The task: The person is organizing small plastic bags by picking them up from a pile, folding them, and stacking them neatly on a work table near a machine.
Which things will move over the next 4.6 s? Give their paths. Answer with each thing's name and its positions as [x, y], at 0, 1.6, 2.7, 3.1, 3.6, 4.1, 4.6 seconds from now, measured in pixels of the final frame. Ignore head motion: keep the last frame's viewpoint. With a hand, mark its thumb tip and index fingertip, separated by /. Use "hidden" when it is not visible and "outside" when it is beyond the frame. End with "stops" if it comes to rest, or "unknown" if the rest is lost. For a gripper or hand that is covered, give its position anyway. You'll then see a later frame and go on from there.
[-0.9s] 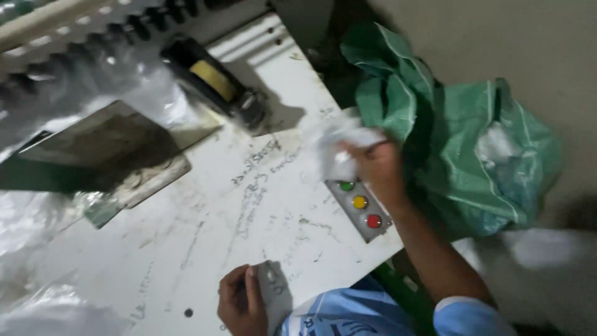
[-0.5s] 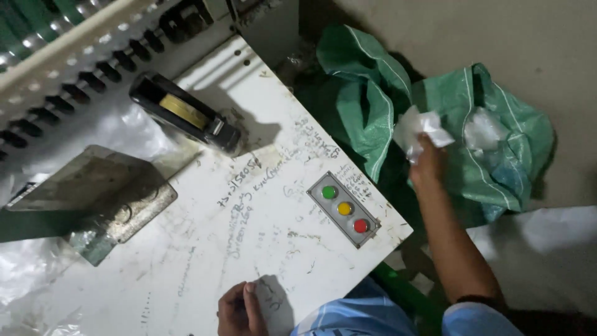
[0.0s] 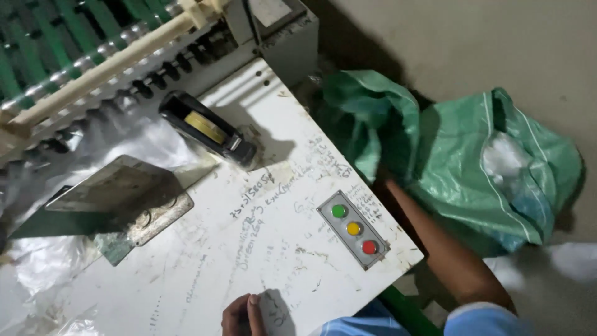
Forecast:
stack of clear plastic bags: [49, 259] [19, 259] outside [210, 290] [192, 291] stops
stack of clear plastic bags: [131, 140] [131, 140] [168, 180] [246, 233] [247, 270] outside outside
left hand: [254, 297]/[252, 296] outside/[13, 299] [18, 264]/outside [185, 301]/[135, 291] [227, 276]/[242, 270] outside outside

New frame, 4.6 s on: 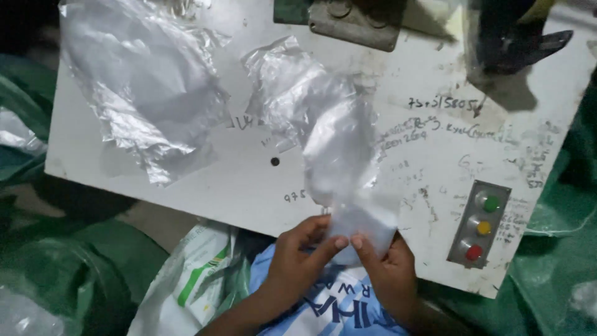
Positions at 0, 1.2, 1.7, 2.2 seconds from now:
stack of clear plastic bags: [362, 227] [368, 216] [373, 211] [350, 228]
single clear plastic bag: hidden [171, 100] [182, 125] [237, 158]
left hand: [342, 242]/[331, 222] [195, 125]/[193, 131] [187, 123]/[183, 124] [260, 172]/[247, 171]
right hand: [358, 240]/[372, 218] [358, 214]/[364, 200] [362, 211]/[373, 194] [339, 226]/[354, 200]

